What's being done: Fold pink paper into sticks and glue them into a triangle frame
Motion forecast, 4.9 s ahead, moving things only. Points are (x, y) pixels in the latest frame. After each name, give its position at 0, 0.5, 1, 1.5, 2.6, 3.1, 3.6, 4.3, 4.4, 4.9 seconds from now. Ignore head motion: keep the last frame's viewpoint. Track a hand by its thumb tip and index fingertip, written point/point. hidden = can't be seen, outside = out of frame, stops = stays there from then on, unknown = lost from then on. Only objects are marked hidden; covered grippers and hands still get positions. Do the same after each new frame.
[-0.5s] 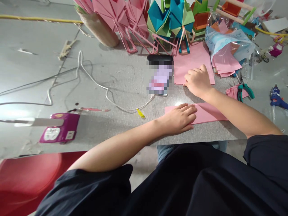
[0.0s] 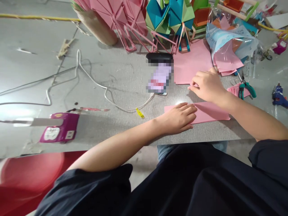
long pink paper strip: (197, 113) (192, 105) (193, 104) (194, 102) (194, 101) (196, 100) (195, 104) (196, 108) stops
left hand: (193, 126)/(193, 120) (188, 114)/(190, 111) (185, 116)/(185, 120) (183, 110)/(182, 116) (174, 106)/(173, 107) (169, 104)/(171, 106) (165, 109)/(170, 112) (166, 114)/(164, 117) (166, 114)/(164, 117) (165, 113)/(166, 113)
right hand: (188, 86)/(192, 88) (199, 113)/(199, 116) (201, 108)/(202, 116) (200, 109)/(202, 115) unknown

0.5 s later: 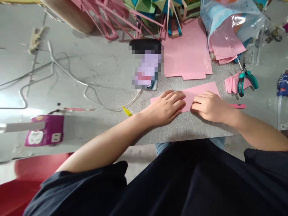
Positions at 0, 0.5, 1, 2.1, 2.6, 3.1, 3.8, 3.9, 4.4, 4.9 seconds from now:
long pink paper strip: (186, 100) (186, 98) (188, 96) (189, 95) (191, 94) (190, 98) (190, 103) (190, 103) (191, 103) (196, 107)
left hand: (182, 110)/(184, 107) (178, 112)/(178, 117) (175, 106)/(174, 112) (167, 101)/(166, 102) (161, 99)/(164, 102) (157, 105)/(163, 107) (158, 110)/(156, 113) (158, 110)/(156, 114) (156, 109)/(158, 110) (163, 123)/(164, 123)

